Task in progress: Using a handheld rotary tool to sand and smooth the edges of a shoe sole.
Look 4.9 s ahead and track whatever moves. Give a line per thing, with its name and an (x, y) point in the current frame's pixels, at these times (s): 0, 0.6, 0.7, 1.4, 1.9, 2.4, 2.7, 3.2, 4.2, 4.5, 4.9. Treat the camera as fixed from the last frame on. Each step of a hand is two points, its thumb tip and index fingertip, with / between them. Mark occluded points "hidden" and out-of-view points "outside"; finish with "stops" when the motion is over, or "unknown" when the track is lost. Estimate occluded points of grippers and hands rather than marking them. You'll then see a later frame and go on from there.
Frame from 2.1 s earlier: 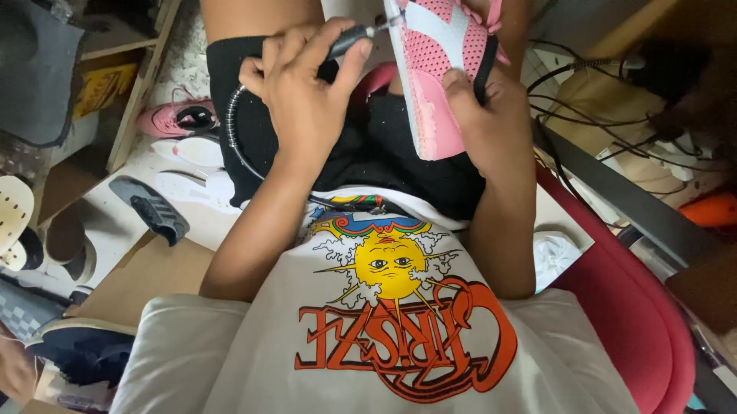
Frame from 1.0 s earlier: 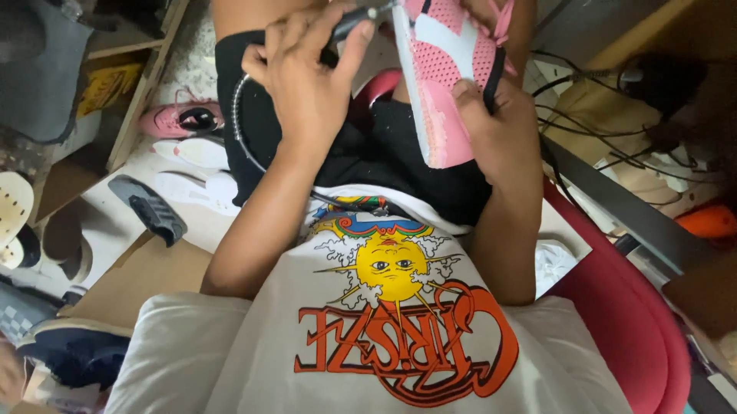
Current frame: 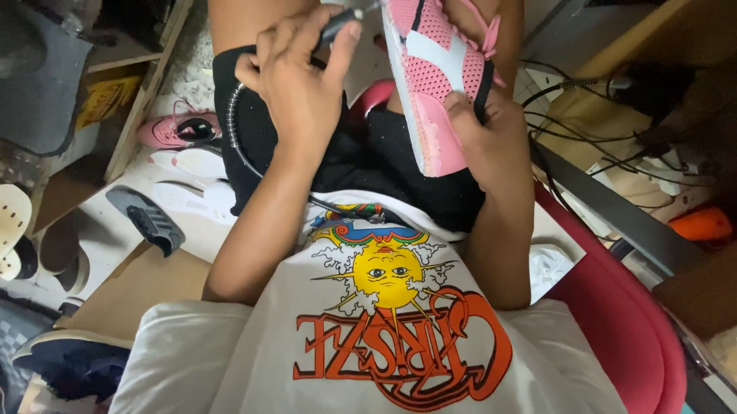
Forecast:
pink mesh sneaker: (438, 63) (434, 67) (436, 66) (434, 70) (434, 68) (437, 69) (435, 69) (433, 69) (429, 59) (428, 56) (417, 44)
rotary tool with flexible shaft: (335, 25) (335, 22) (336, 20) (327, 19) (335, 9) (336, 5) (334, 3) outside (280, 23) (289, 38) (327, 40)
left hand: (354, 31)/(338, 15) (352, 26)/(338, 11) (352, 26)/(338, 9) (349, 17)/(338, 10) (353, 12)/outside (353, 10)/outside (351, 6)/outside outside (330, 4)/(317, 9) (308, 26)/(303, 17) (338, 51)/(330, 22)
right hand: (457, 96)/(449, 106) (456, 98)/(450, 108) (457, 95)/(459, 116) (455, 100)/(453, 116) (458, 102)/(453, 112) (461, 102)/(450, 99) (460, 103)/(454, 114) (475, 129)/(493, 140) unknown

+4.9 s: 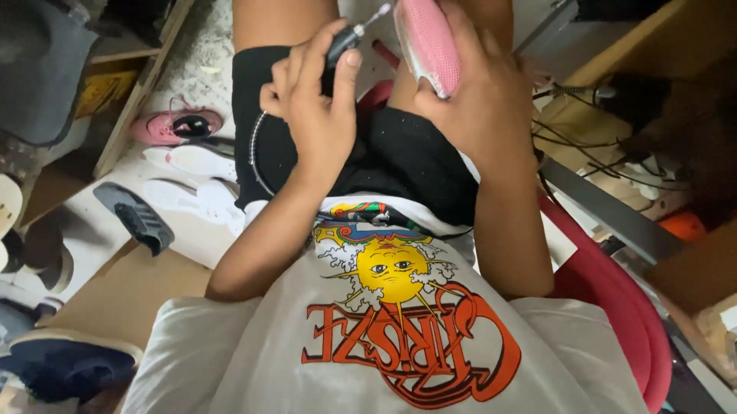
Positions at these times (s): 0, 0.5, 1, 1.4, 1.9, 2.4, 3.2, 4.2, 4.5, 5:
pink mesh sneaker: (428, 52) (423, 50) (425, 51) (428, 48) (434, 50) (429, 51) (446, 82) (457, 58) stops
rotary tool with flexible shaft: (342, 45) (357, 51) (354, 42) (372, 61) (371, 61) (372, 61) (356, 79) (363, 72) stops
left hand: (353, 56)/(346, 28) (369, 63)/(364, 36) (367, 53)/(361, 29) (381, 71)/(377, 48) (382, 72)/(378, 48) (381, 71)/(379, 44) (369, 87)/(368, 65) (374, 81)/(372, 56) (375, 80)/(371, 55) (378, 82)/(377, 57)
right hand: (434, 90)/outside (423, 91)/(435, 1) (429, 93)/outside (432, 93)/outside (435, 88)/(447, 8) (432, 93)/outside (438, 129)/(461, 53) (444, 102)/(448, 24) stops

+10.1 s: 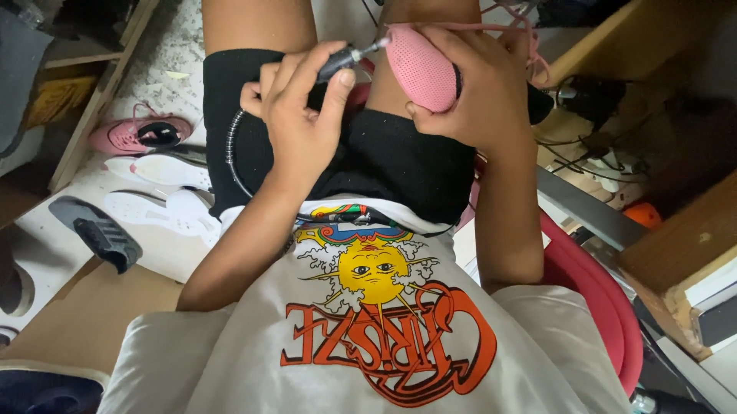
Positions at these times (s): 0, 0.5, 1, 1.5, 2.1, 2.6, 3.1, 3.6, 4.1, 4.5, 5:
right hand: (420, 106)/(415, 30) (417, 109)/(412, 31) (416, 111)/(414, 30) (416, 107)/(415, 31) (409, 139)/(437, 14) (408, 99)/(438, 3) (401, 84)/(429, 14) (391, 80)/(420, 15) (397, 84)/(420, 14) (397, 78)/(419, 11) (393, 78)/(421, 15)

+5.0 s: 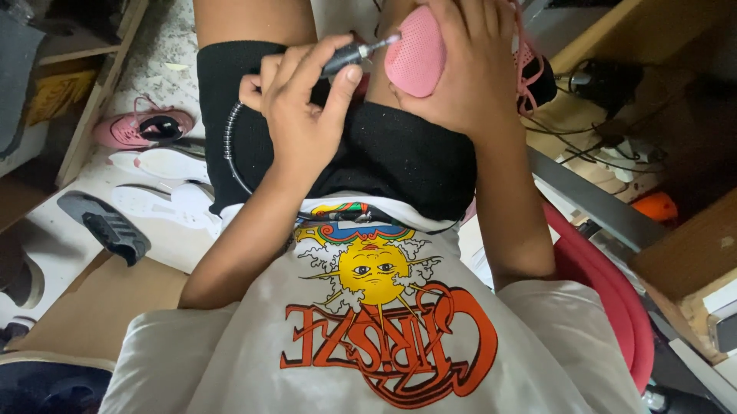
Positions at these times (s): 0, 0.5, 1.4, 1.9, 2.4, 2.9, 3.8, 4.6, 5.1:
pink mesh sneaker: (419, 52) (420, 50) (426, 46) (421, 47) (417, 50) (670, 151) (412, 19) (408, 12) (402, 15)
rotary tool with flexible shaft: (342, 59) (341, 59) (341, 67) (338, 53) (337, 50) (460, 114) (353, 59) (361, 76) (355, 66)
left hand: (356, 67)/(352, 42) (357, 67)/(352, 45) (353, 77)/(350, 55) (353, 62)/(348, 37) (350, 59)/(346, 37) (475, 122)/(481, 96) (368, 67)/(361, 46) (376, 82)/(371, 65) (370, 73)/(366, 52)
right hand: (390, 68)/outside (390, 63)/outside (402, 73)/outside (396, 69)/outside (394, 79)/outside (645, 196)/(651, 187) (379, 72)/(415, 1) (375, 56)/outside (367, 70)/(403, 3)

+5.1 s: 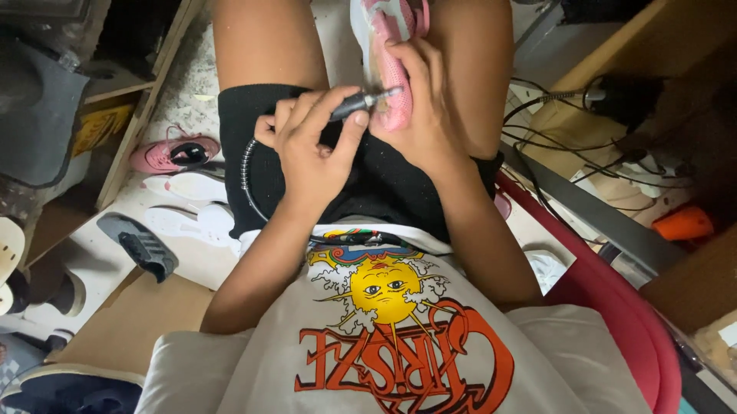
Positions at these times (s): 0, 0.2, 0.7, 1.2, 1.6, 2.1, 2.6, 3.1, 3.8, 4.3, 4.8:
rotary tool with flexible shaft: (349, 106) (350, 113) (343, 99) (346, 100) (341, 103) (344, 105) (340, 96) (334, 89) (332, 74) (344, 108) (355, 125)
left hand: (363, 111)/(359, 92) (366, 118)/(360, 100) (356, 104)/(353, 88) (359, 104)/(354, 88) (352, 110)/(350, 92) (360, 110)/(354, 91) (354, 103)/(349, 86) (348, 94)/(341, 78) (345, 80)/(336, 65) (356, 113)/(351, 97) (368, 132)/(365, 115)
right hand: (362, 107)/(390, 48) (369, 111)/(391, 45) (372, 109)/(386, 52) (371, 108)/(390, 51) (362, 116)/(398, 40) (368, 115)/(395, 54) (374, 123)/(389, 57) (374, 124)/(388, 63) (377, 126)/(386, 60) (372, 120)/(391, 57) (382, 115)/(398, 49)

